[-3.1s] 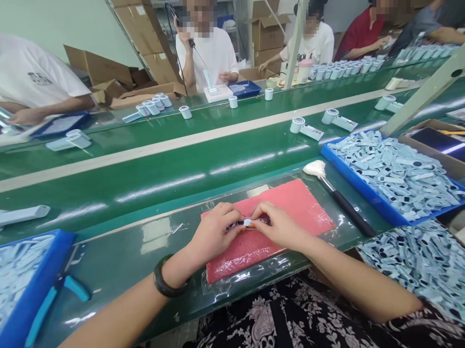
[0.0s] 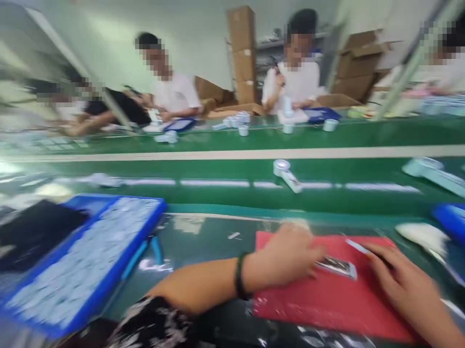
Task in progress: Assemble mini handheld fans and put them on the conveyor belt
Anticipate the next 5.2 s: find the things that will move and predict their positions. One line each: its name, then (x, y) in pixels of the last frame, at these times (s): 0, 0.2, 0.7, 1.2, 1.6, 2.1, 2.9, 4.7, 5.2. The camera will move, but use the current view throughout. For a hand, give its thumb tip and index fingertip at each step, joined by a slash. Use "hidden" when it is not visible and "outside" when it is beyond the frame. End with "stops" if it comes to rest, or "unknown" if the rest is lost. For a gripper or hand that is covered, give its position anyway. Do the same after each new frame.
light blue mini handheld fan: (325, 262) (316, 257) (313, 256) (315, 256) (314, 270) (308, 268) (300, 267) (287, 174) (287, 174)
light blue mini handheld fan: hidden hidden hidden hidden hidden (177, 205) (177, 205) (123, 172) (173, 181)
small light blue cover with black circle: hidden (336, 244) (307, 256) (309, 255) (308, 267) (302, 262) (298, 264) (290, 178) (290, 178)
left hand: (317, 276)/(317, 255) (313, 263)/(305, 250) (320, 257)/(322, 258) (319, 258)/(324, 255) (320, 277)/(328, 271) (318, 278)/(328, 273) (319, 276)/(328, 267) (150, 179)/(147, 174) unknown

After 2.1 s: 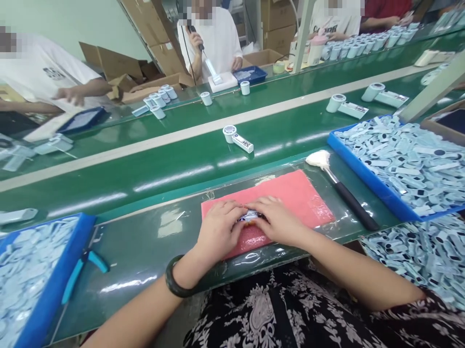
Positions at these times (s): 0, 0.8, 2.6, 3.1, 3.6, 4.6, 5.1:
light blue mini handheld fan: (246, 217) (242, 219) (222, 146) stops
light blue mini handheld fan: (15, 217) (15, 217) outside (48, 193) (180, 166) (245, 201) (243, 198)
small light blue cover with black circle: (249, 215) (246, 217) (227, 148) stops
small light blue cover with black circle: hidden hidden hidden (279, 151) (271, 175) (250, 206) (248, 204)
left hand: (243, 220)/(248, 214) (242, 219)/(248, 209) (50, 201)/(41, 197) unknown

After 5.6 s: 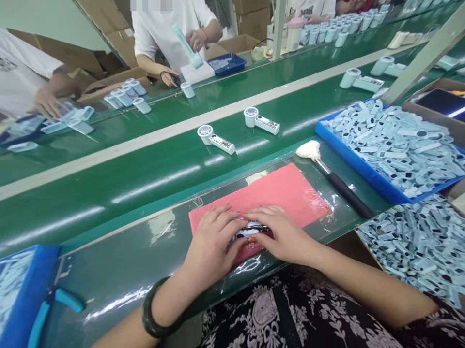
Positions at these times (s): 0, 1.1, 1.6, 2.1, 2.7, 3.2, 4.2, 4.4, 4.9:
light blue mini handheld fan: (246, 231) (260, 233) (246, 207) (186, 136) (172, 132) stops
small light blue cover with black circle: (249, 231) (265, 230) (252, 208) (191, 138) (179, 135) stops
left hand: (245, 236)/(249, 224) (243, 234)/(249, 223) (220, 214)/(227, 204) (207, 169)/(222, 161) (237, 215)/(258, 212) (233, 213)/(229, 193) (228, 209)/(227, 204) (227, 209)/(227, 205) (229, 214)/(232, 206)
right hand: (251, 236)/(242, 222) (253, 233)/(241, 223) (272, 213)/(264, 194) (363, 139)/(354, 131) (363, 140)/(358, 140) (235, 190)/(237, 195) (233, 199)/(234, 203) stops

